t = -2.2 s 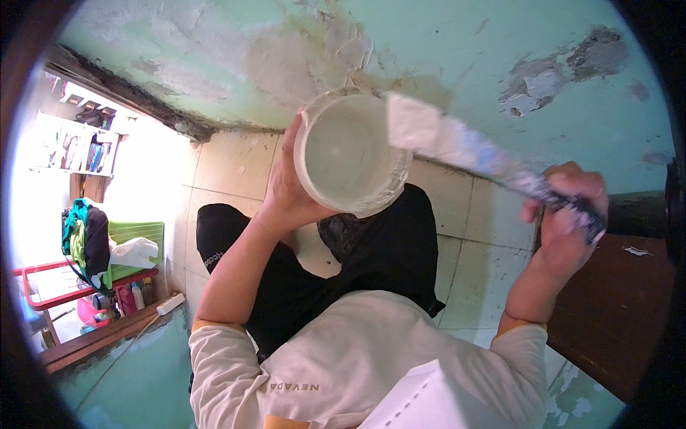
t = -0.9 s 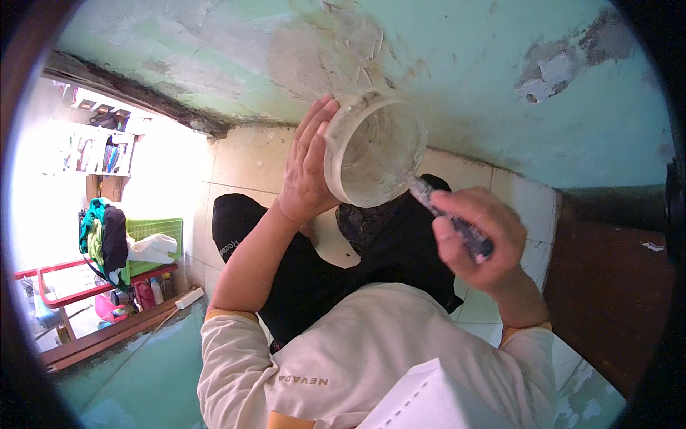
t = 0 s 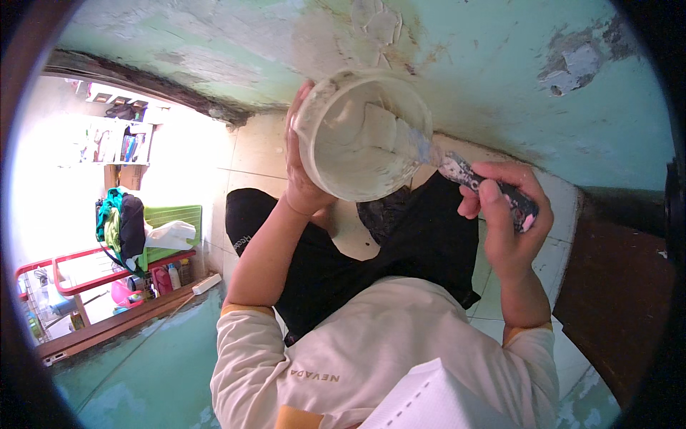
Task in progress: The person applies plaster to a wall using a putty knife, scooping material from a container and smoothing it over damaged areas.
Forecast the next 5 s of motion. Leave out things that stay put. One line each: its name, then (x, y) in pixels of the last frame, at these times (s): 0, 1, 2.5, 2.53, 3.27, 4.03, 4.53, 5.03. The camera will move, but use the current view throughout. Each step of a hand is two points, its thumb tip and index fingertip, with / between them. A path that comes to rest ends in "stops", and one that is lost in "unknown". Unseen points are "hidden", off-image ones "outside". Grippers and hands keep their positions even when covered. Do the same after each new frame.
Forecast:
white plastic plaster tub: (363, 135) (380, 134) (392, 142) (393, 144) (388, 190) (405, 167) (408, 143) (395, 153)
black-handled putty knife: (445, 163) (429, 159) (458, 94) (457, 90) (407, 100) (502, 105) (587, 139) (594, 153)
left hand: (364, 163)/(317, 104) (386, 159)/(331, 104) (381, 195)/(343, 92) (379, 198)/(346, 93) (333, 231)/(381, 138) (345, 193)/(387, 119) (361, 175)/(378, 106) (347, 195)/(364, 114)
right hand: (482, 184)/(478, 169) (472, 166)/(453, 156) (477, 58)/(480, 68) (470, 56)/(474, 64) (414, 48)/(415, 55) (568, 81)/(549, 78) (620, 174)/(611, 165) (621, 176)/(615, 176)

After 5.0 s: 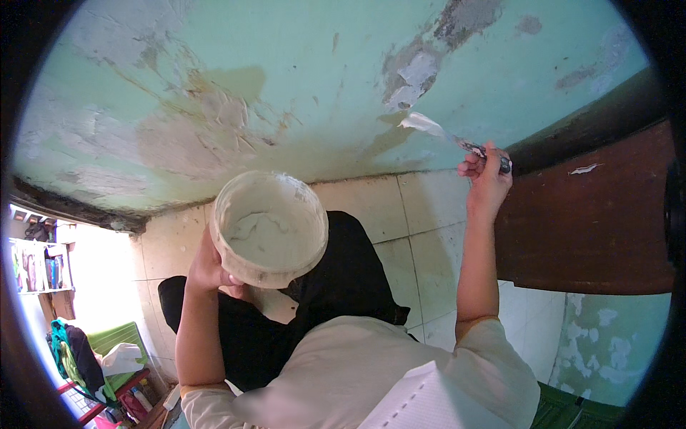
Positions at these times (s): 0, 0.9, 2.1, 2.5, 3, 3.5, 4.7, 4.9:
white plastic plaster tub: (269, 228) (261, 241) (220, 290) (251, 289) (265, 279) (280, 276) (282, 246) (283, 243)
black-handled putty knife: (457, 140) (447, 83) (432, 111) (463, 82) (452, 93) (479, 85) (435, 117) (449, 96)
left hand: (242, 281)/(236, 202) (236, 297)/(226, 210) (209, 320)/(184, 258) (237, 319)/(227, 270) (251, 316)/(250, 261) (262, 307)/(269, 255) (279, 263)/(270, 236) (278, 259)/(271, 233)
right hand: (490, 145)/(485, 148) (477, 48)/(479, 76) (441, 89)/(448, 114) (484, 54)/(485, 84) (465, 61)/(470, 91) (496, 46)/(503, 81) (456, 126)/(448, 113) (470, 103)/(463, 92)

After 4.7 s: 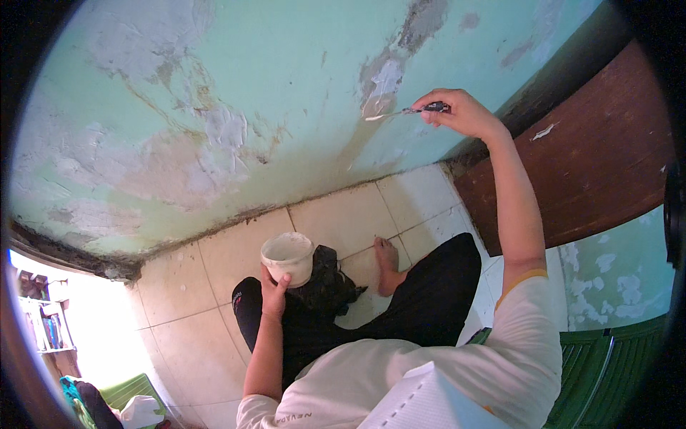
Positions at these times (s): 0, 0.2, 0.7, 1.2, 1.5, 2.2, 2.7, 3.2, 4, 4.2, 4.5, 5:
white plastic plaster tub: (287, 260) (288, 256) (299, 253) (296, 254) (299, 253) (300, 249) (297, 249) (295, 249) (300, 250) stops
black-handled putty knife: (407, 112) (416, 92) (412, 100) (421, 63) (400, 69) (399, 78) (428, 65) (445, 42) (427, 58) (403, 107) (419, 78) (409, 106)
left hand: (289, 275)/(273, 253) (287, 271)/(273, 251) (300, 265)/(288, 245) (296, 264)/(283, 244) (298, 263)/(286, 244) (298, 259)/(288, 242) (297, 260)/(285, 242) (304, 265)/(285, 242) (310, 266)/(286, 243) (311, 264)/(287, 241) unknown
right hand: (426, 115)/(417, 107) (434, 95)/(426, 87) (434, 101)/(427, 92) (441, 64)/(434, 58) (417, 64)/(411, 57) (419, 70)/(420, 62) (449, 56)/(448, 51) (467, 42)/(467, 38) (446, 61)/(445, 54) (421, 105)/(421, 95) (439, 76)/(439, 68) (429, 103)/(428, 96)

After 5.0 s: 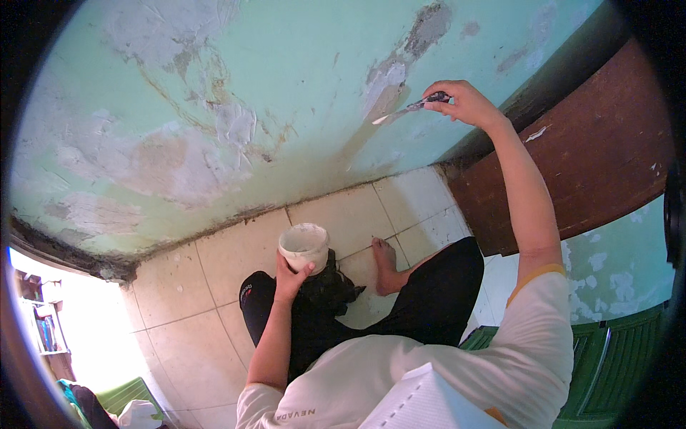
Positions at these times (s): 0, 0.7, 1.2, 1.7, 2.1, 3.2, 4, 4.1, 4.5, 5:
black-handled putty knife: (412, 107) (439, 64) (444, 39) (435, 58) (433, 78) (436, 51) (450, 41) (457, 43) (408, 98) (455, 44)
right hand: (431, 104)/(430, 97) (461, 56)/(459, 50) (458, 33)/(460, 28) (452, 53)/(453, 44) (450, 73)/(450, 64) (459, 50)/(459, 43) (474, 42)/(474, 36) (481, 47)/(480, 42) (425, 96)/(428, 88) (479, 41)/(477, 37)

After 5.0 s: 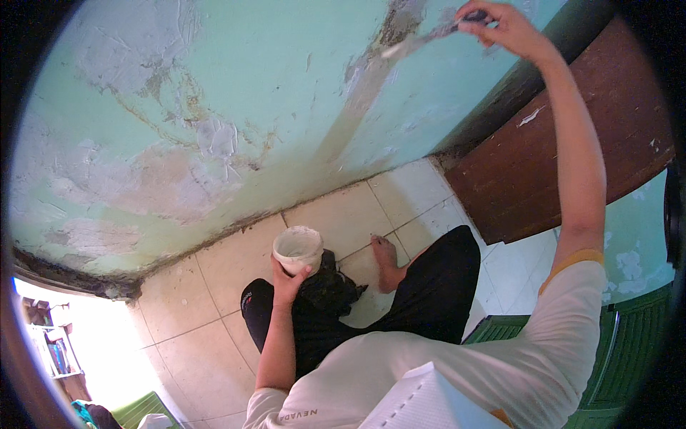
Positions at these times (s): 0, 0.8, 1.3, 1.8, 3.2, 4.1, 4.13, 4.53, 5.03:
white plastic plaster tub: (298, 251) (292, 248) (278, 248) (263, 260) stops
black-handled putty knife: (437, 33) (485, 62) (447, 117) (420, 57) (409, 64) (391, 87) (400, 84) (378, 83) (393, 75)
left hand: (311, 268)/(284, 246) (305, 261)/(280, 243) (293, 264)/(264, 244) (279, 274)/(249, 257) (272, 269)/(246, 256) stops
right hand: (461, 28)/(460, 24) (520, 87)/(511, 77) (449, 146)/(443, 134) (404, 83)/(418, 72) (389, 95)/(406, 83) (380, 116)/(395, 101) (385, 111)/(400, 96) (369, 109)/(384, 94) (378, 103)/(394, 90)

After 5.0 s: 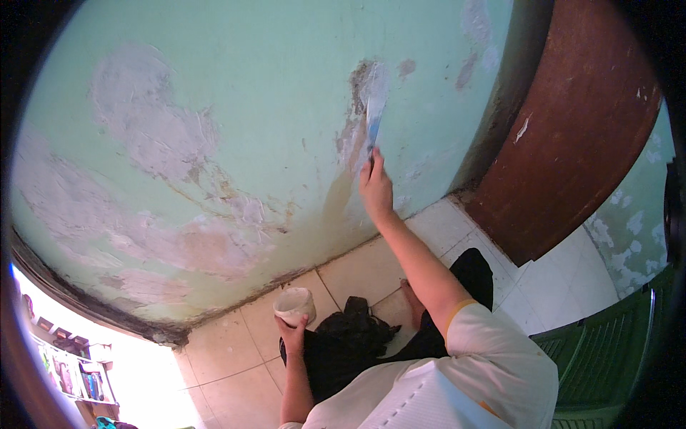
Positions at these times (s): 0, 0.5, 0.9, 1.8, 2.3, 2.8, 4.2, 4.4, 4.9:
black-handled putty knife: (372, 137) (357, 103) (364, 108) (345, 118) (345, 122) (339, 147) (328, 148) (351, 126) (355, 121)
right hand: (365, 165)/(376, 149) (347, 138)/(359, 118) (351, 143)/(367, 123) (331, 149)/(349, 127) (331, 151)/(349, 130) (324, 177)/(343, 159) (333, 155)/(322, 170) (353, 138)/(338, 153) (355, 134)/(342, 149)

